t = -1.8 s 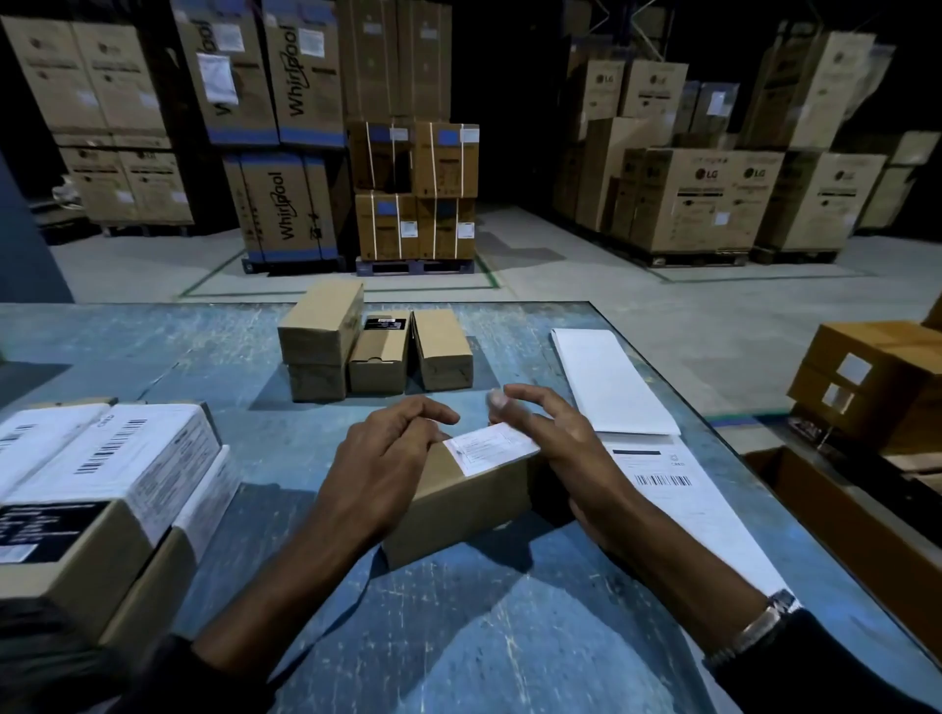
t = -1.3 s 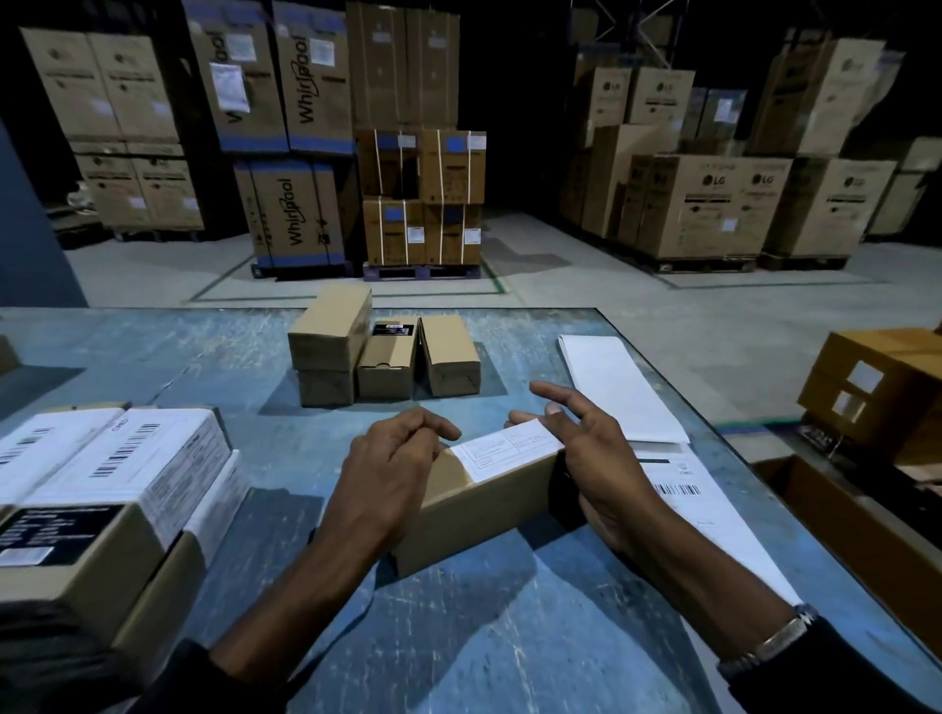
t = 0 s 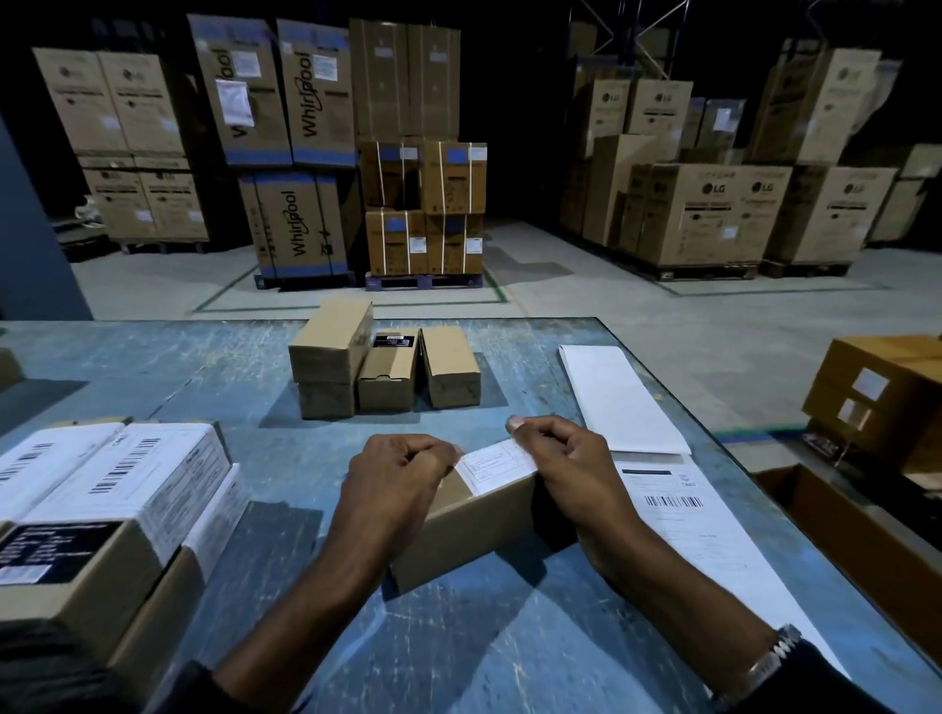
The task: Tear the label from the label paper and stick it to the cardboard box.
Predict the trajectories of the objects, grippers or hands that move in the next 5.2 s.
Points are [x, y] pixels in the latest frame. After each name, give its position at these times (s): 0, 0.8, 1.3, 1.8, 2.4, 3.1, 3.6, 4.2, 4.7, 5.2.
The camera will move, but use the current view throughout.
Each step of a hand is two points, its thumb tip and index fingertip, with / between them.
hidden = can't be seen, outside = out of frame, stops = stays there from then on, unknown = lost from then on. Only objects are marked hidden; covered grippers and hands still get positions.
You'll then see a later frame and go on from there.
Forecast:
small cardboard box wrapped with a white label: [471, 509] [480, 448] [478, 448] [481, 485] [474, 513] [449, 507] [430, 536] [308, 539] [237, 558] [227, 568]
left hand: [449, 442]/[468, 458] [498, 488]/[481, 408] [502, 497]/[458, 406] [459, 423]/[458, 446] [461, 434]/[462, 448] [449, 426]/[441, 452] [477, 609]/[429, 500] [325, 589]/[296, 542] [276, 593]/[238, 574] [410, 453]/[356, 385]
right hand: [513, 418]/[507, 433] [503, 447]/[524, 393] [501, 436]/[512, 413] [525, 398]/[513, 428] [496, 439]/[488, 424] [499, 424]/[489, 425] [459, 456]/[447, 430] [474, 461]/[458, 471] [477, 463]/[460, 473] [501, 433]/[486, 450]

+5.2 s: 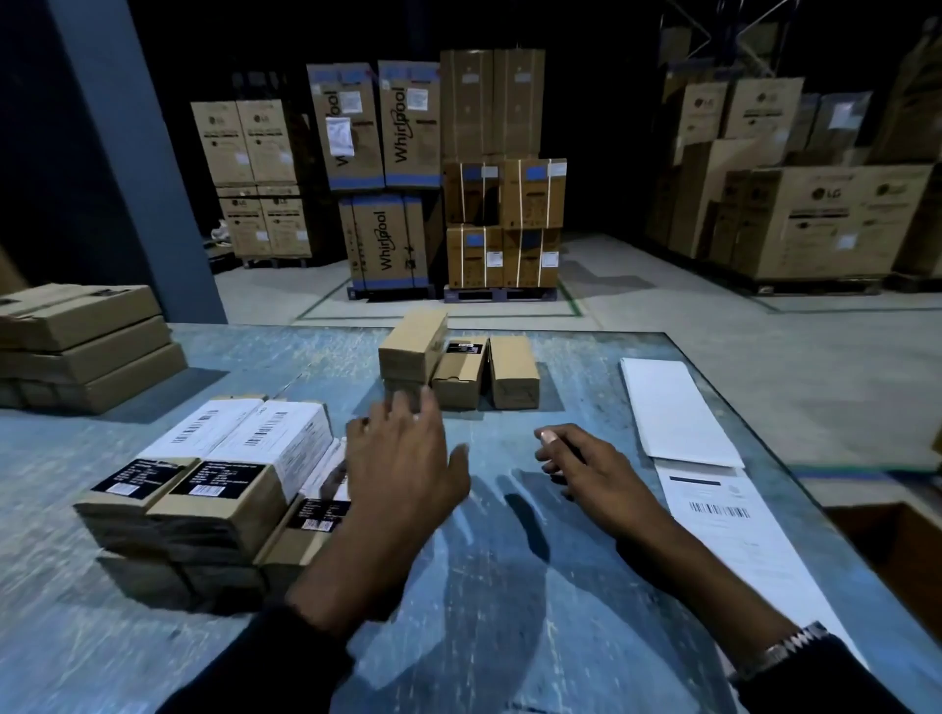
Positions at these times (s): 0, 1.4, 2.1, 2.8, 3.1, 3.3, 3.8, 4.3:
small cardboard box with a black sticker: [414, 345] [574, 500] [557, 556] [551, 548] [530, 539] [528, 545] [549, 538] [519, 548]
left hand: [468, 439]/[428, 381] [547, 437]/[530, 443] [555, 490]/[525, 461] [558, 593]/[562, 425] [558, 567]/[528, 495] [555, 575]/[526, 506] [634, 579]/[620, 535] outside
right hand: [547, 430]/[534, 443] [582, 431]/[588, 451] [597, 423]/[603, 451] [594, 448]/[572, 438] [614, 558]/[570, 488] [617, 563]/[572, 495] [680, 468]/[672, 443] [746, 679]/[728, 610]

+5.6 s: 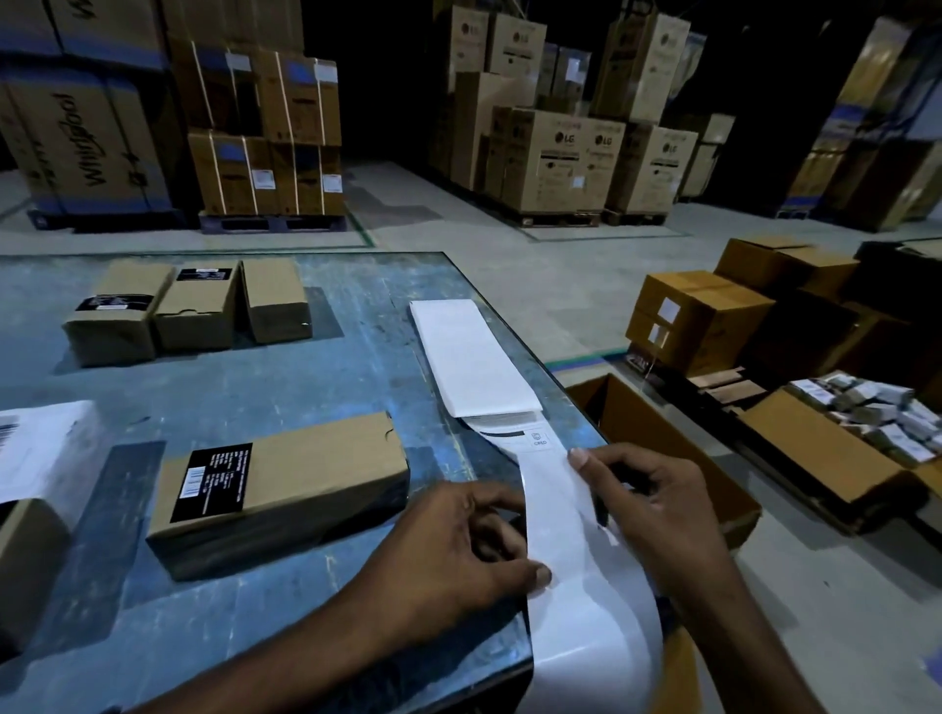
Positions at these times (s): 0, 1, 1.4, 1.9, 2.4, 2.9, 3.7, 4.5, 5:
white barcode shipping label: [537, 449] [553, 473] [577, 449] [632, 396] [573, 358] [516, 432] [386, 410] [355, 469] [356, 472]
long white folded strip of label paper: [508, 427] [519, 426] [517, 425] [527, 425] [507, 433] stops
left hand: [544, 573]/[544, 522] [592, 552]/[472, 370] [594, 555]/[474, 378] [601, 557]/[484, 384] [529, 342]/[517, 361] [477, 331]/[493, 345] [321, 316]/[347, 357] [314, 386]/[316, 406] [314, 389]/[319, 419]
right hand: [576, 461]/[570, 467] [585, 453]/[580, 456] [611, 395]/[608, 411] [725, 358]/[710, 365] [642, 325]/[658, 310] [501, 551]/[610, 399] [443, 463]/[416, 480] [400, 515]/[386, 559] [395, 517]/[381, 571]

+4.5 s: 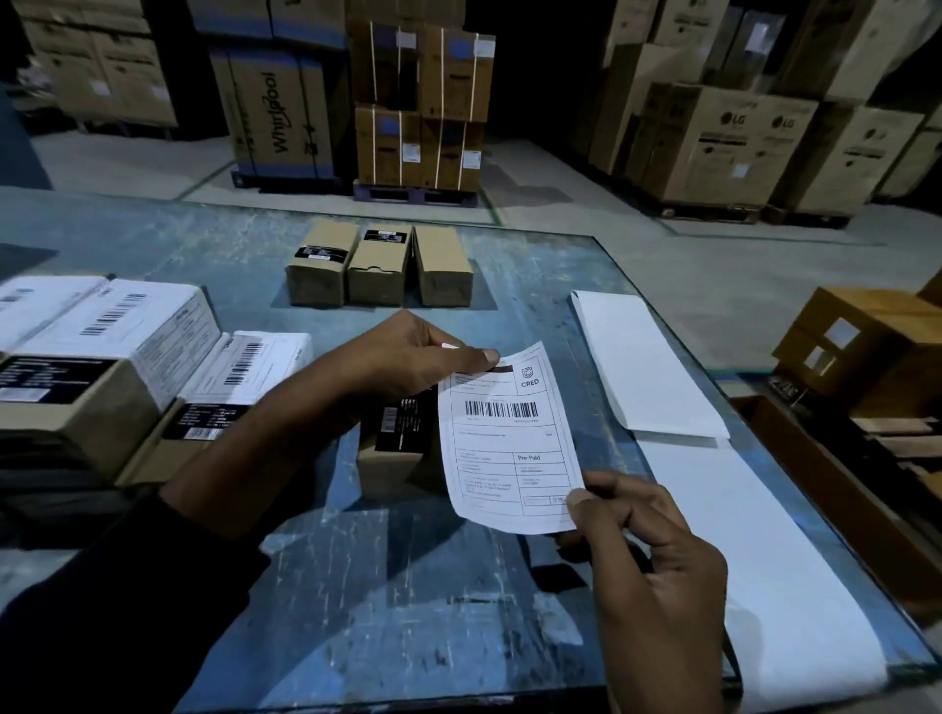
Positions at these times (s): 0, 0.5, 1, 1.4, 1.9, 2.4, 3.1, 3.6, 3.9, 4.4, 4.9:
small cardboard box with a black sticker: [434, 446] [434, 446] [434, 446] [434, 446] [434, 446] [444, 451] [442, 458] [447, 459] [447, 460] [443, 459] [451, 467]
white barcode shipping label: [508, 440] [508, 444] [505, 444] [504, 448] [513, 444] [467, 448] [478, 464] [492, 459] [504, 434] [473, 460] [494, 466]
left hand: [499, 355]/[493, 374] [496, 357]/[492, 387] [491, 363]/[484, 396] [493, 362]/[476, 406] [495, 370]/[465, 376] [430, 409]/[427, 406] [415, 424]/[428, 411] [425, 429]/[425, 414] [418, 430]/[418, 416] [425, 437]/[418, 418] [513, 411]/[543, 371]
right hand: [572, 497]/[562, 536] [566, 498]/[557, 546] [563, 498]/[553, 545] [561, 500]/[553, 542] [607, 478]/[616, 561] [458, 338]/[440, 413] [451, 406]/[489, 338] [525, 393]/[572, 333] [399, 445]/[449, 375] [467, 414]/[485, 343] [536, 429]/[526, 367]

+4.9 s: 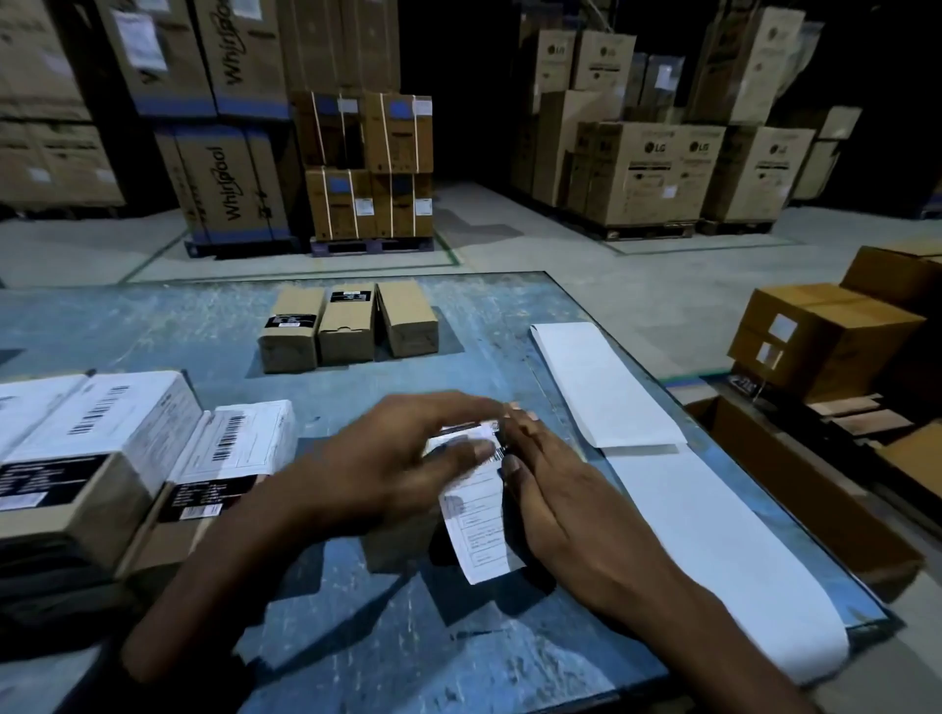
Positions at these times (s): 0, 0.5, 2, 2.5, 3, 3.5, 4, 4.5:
small cardboard box with a black sticker: [439, 508] [445, 514] [411, 421] [388, 342] [408, 341] [412, 343] [404, 354] [403, 358]
white barcode shipping label: [477, 501] [480, 513] [471, 438] [438, 357] [445, 369] [445, 365] [434, 392] [432, 394]
left hand: [487, 447]/[509, 407] [483, 477]/[507, 416] [367, 388]/[362, 400] [402, 312]/[345, 303] [433, 338]/[336, 288] [431, 339]/[330, 304] [406, 335]/[315, 321] [427, 340]/[319, 327]
right hand: [511, 461]/[495, 404] [513, 460]/[500, 405] [498, 393]/[494, 355] [457, 309]/[463, 303] [448, 328]/[467, 299] [453, 328]/[477, 295] [455, 339]/[457, 311] [445, 325]/[448, 297]

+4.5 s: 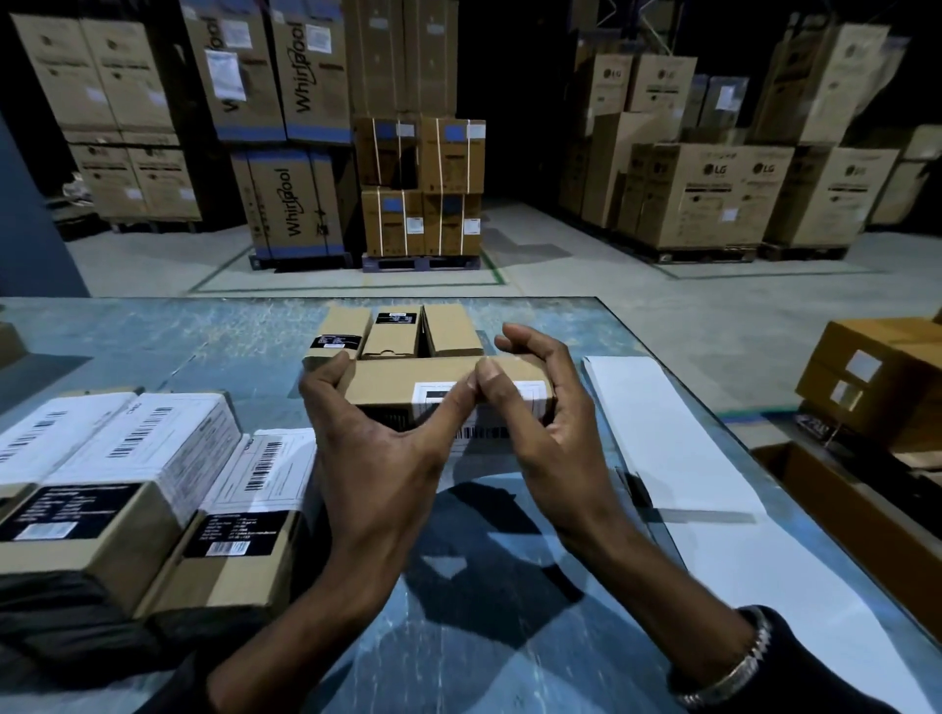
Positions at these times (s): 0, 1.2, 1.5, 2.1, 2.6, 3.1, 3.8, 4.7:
small cardboard box with a black sticker: [449, 397] [445, 401] [440, 405] [446, 406] [453, 396] [528, 404] [506, 483] [499, 510]
white barcode shipping label: [478, 439] [480, 439] [482, 443] [482, 448] [494, 425] [570, 409] [542, 409] [533, 485]
left hand: [476, 380]/[362, 357] [453, 375]/[357, 355] [429, 380]/[359, 367] [432, 379]/[365, 367] [411, 356]/[369, 341] [471, 466]/[485, 339] [468, 518]/[496, 447] [484, 536]/[499, 449]
right hand: [497, 363]/[500, 331] [485, 376]/[491, 324] [504, 379]/[481, 339] [489, 380]/[485, 364] [534, 349]/[510, 331] [577, 338]/[558, 364] [580, 520]/[546, 478] [583, 545]/[511, 478]

